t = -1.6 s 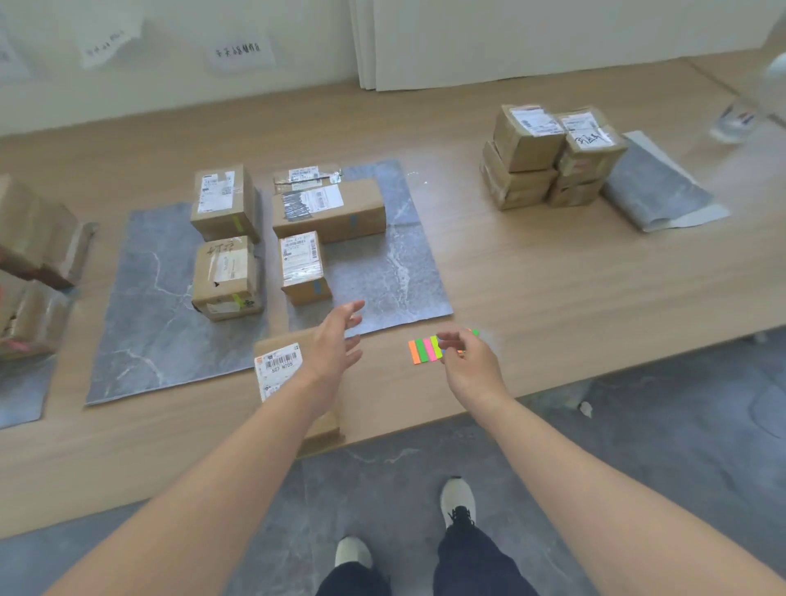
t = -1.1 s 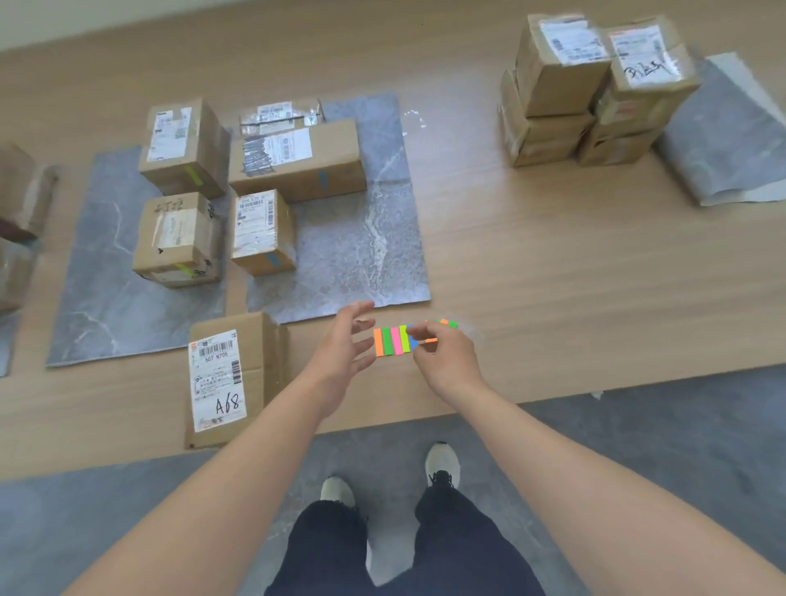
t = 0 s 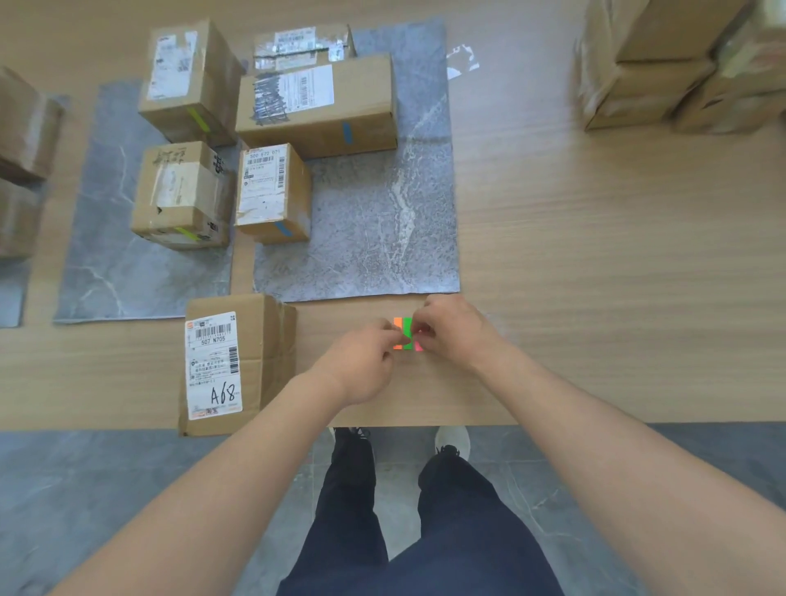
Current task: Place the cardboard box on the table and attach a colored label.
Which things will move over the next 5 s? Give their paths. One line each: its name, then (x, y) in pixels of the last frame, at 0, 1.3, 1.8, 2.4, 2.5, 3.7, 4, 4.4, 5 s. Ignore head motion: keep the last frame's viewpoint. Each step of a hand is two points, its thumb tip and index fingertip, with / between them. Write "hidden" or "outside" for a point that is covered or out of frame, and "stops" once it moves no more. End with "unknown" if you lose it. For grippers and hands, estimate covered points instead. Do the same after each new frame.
cardboard box marked A68: (236, 364) (236, 364) (236, 364) (236, 364) (236, 364) (236, 364) (233, 366) (205, 363) outside
pink sticky label: (418, 344) (375, 291) (273, 334) (219, 465) (226, 461) (233, 452) (235, 450) (197, 456) outside
left hand: (382, 353)/(409, 339) (382, 298)/(378, 298) (274, 340)/(272, 345) (221, 459)/(217, 467) (229, 459)/(223, 473) (177, 453)/(190, 463) (140, 415)/(167, 410) (94, 396)/(136, 399) outside
right hand: (417, 337)/(413, 331) (386, 316)/(386, 307) (337, 335)/(353, 296) (261, 446)/(231, 411) (263, 444)/(235, 404) (271, 433)/(242, 413) (192, 394)/(239, 372) (189, 387)/(179, 398) outside

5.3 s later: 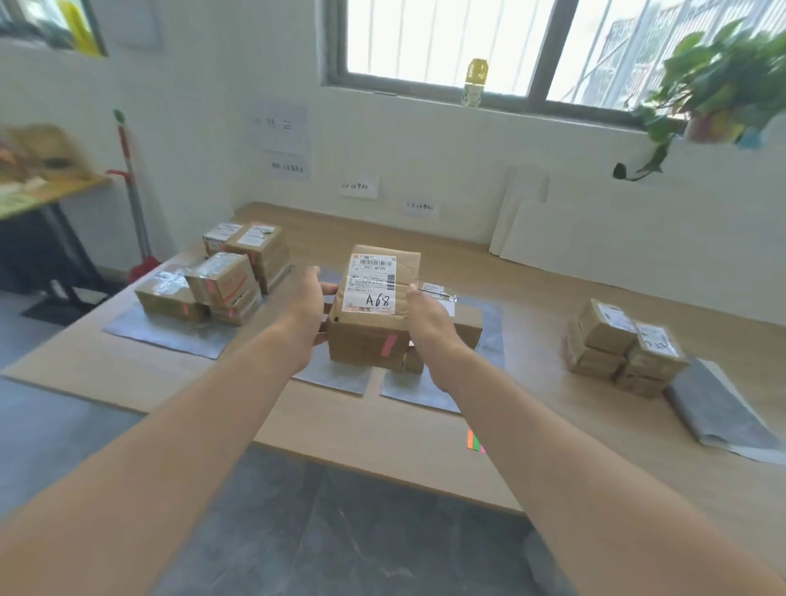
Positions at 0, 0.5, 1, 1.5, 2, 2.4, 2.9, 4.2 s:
cardboard box marked A68: (375, 307) (239, 311) (110, 284) (105, 262) (152, 256) (175, 260) (172, 263) hidden
pink sticky label: (388, 345) (244, 347) (85, 309) (91, 277) (137, 264) (153, 265) (145, 265) hidden
left hand: (314, 268)/(347, 291) (153, 280)/(196, 298) (10, 253)/(45, 266) (36, 236)/(64, 246) (109, 231)/(124, 239) (138, 241)/(148, 244) (133, 236)/(143, 243) (126, 122)/(148, 138)
right hand: (420, 288)/(398, 300) (265, 283)/(246, 302) (128, 259)/(110, 270) (132, 237)/(114, 250) (154, 229)/(159, 248) (165, 227)/(191, 250) (177, 228)/(184, 248) (165, 147)/(188, 167)

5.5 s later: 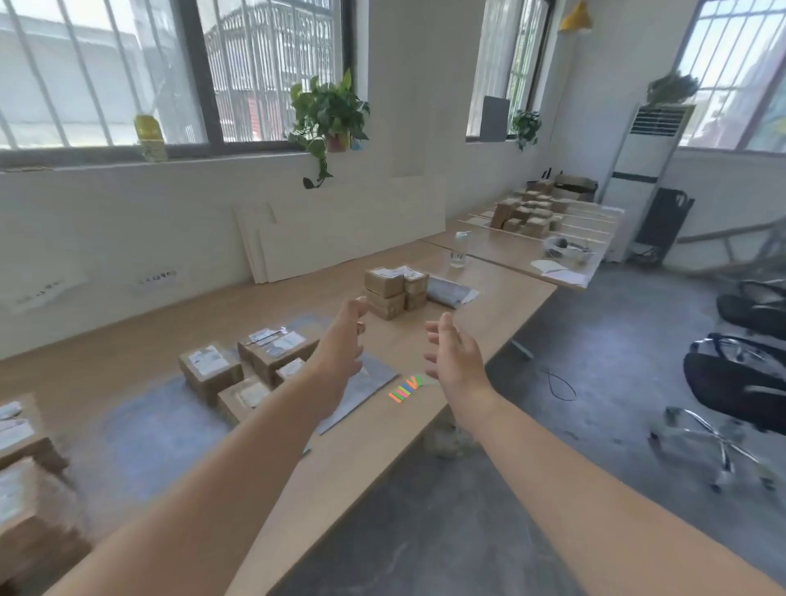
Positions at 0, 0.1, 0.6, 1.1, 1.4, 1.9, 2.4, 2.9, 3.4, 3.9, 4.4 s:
left hand: (369, 301)/(378, 306) (390, 296)/(393, 304) (406, 278)/(407, 286) (422, 257)/(423, 265) (447, 252)/(441, 264) (420, 254)/(415, 264) (401, 255)/(398, 265) (391, 255)/(388, 264) (386, 265)/(393, 263) (385, 263)/(393, 265) (382, 249)/(388, 253)
right hand: (445, 313)/(422, 325) (459, 313)/(436, 323) (465, 293)/(448, 302) (470, 266)/(461, 274) (480, 261)/(469, 269) (454, 252)/(442, 262) (432, 247)/(423, 258) (412, 248)/(404, 256) (401, 260)/(395, 269) (403, 262)/(405, 271) (405, 248)/(399, 257)

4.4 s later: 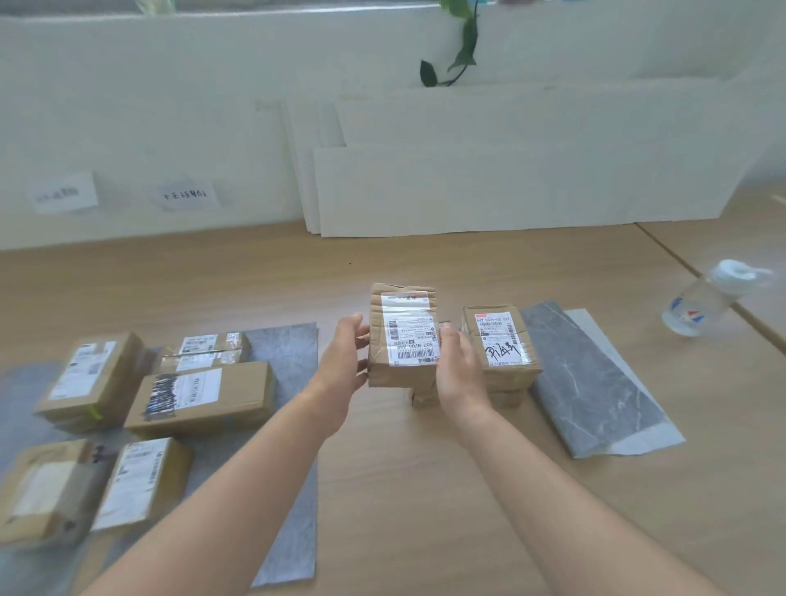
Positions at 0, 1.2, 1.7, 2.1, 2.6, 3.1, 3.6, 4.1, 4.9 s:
small wrinkled cardboard box: (404, 335) (180, 534) outside outside outside outside outside outside outside
left hand: (359, 316)/(382, 328) outside outside outside outside outside outside outside outside
right hand: (449, 324)/(425, 338) outside outside outside outside outside outside outside outside

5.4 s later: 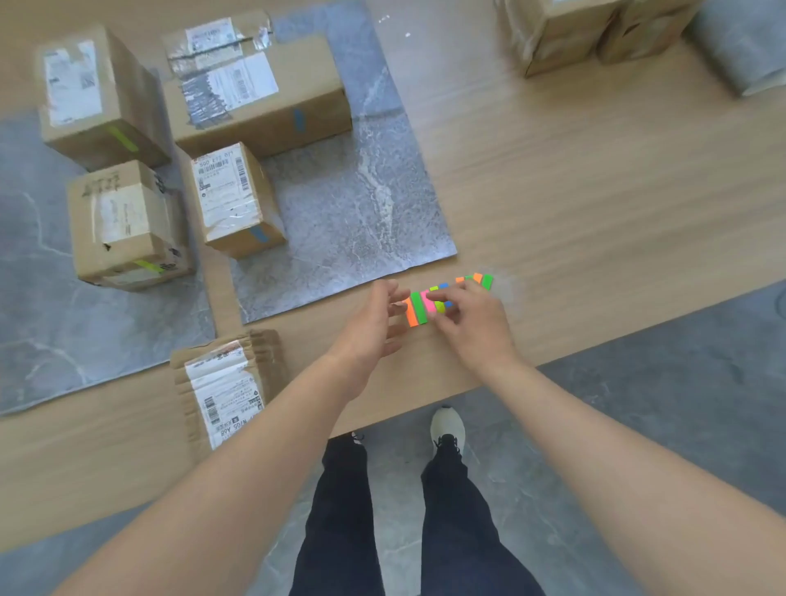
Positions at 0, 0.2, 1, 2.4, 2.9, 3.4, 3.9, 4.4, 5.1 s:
pink sticky label: (429, 304) (429, 304) (429, 304) (428, 266) (396, 286) (290, 394) (250, 490) (274, 458) (260, 462)
left hand: (391, 284)/(414, 293) (395, 294)/(416, 299) (403, 344)/(415, 321) (421, 324)/(431, 299) (400, 291)/(396, 295) (288, 395)/(283, 400) (242, 492)/(243, 493) (265, 463)/(271, 460) (254, 467)/(255, 466)
right hand: (432, 311)/(426, 296) (431, 325)/(426, 306) (430, 311)/(433, 306) (438, 278)/(434, 274) (412, 311)/(409, 302) (341, 388)/(333, 365) (303, 471)/(274, 454) (273, 449)/(265, 433) (282, 429)/(273, 429)

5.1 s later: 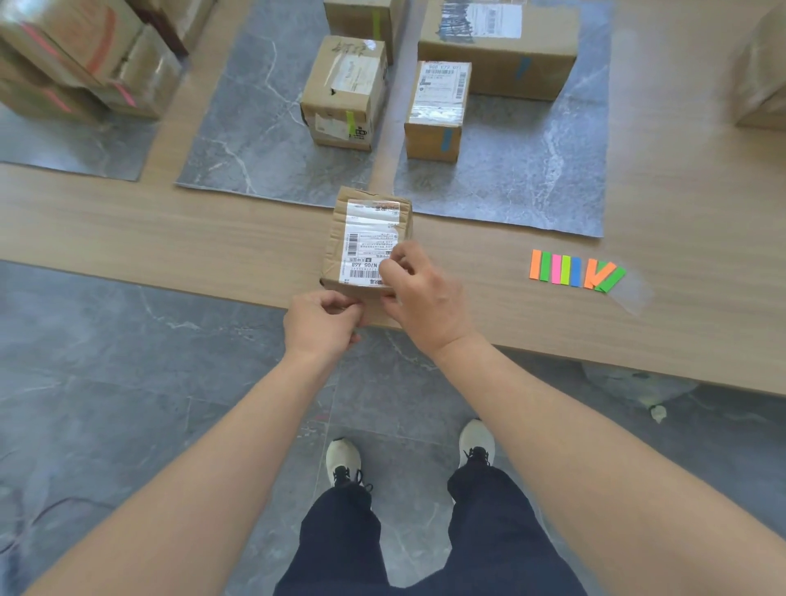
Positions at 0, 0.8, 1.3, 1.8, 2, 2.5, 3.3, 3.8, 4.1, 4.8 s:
small wrinkled cardboard box: (367, 246) (353, 237) (230, 107) outside outside outside outside outside outside outside
pink sticky label: (378, 299) (371, 291) (253, 188) outside outside outside outside outside outside outside
left hand: (360, 308)/(361, 308) (293, 221)/(334, 234) (104, 56)/(153, 72) outside outside outside outside outside outside outside
right hand: (396, 292)/(396, 283) (388, 229)/(367, 255) (227, 55)/(239, 114) outside outside outside outside outside outside outside

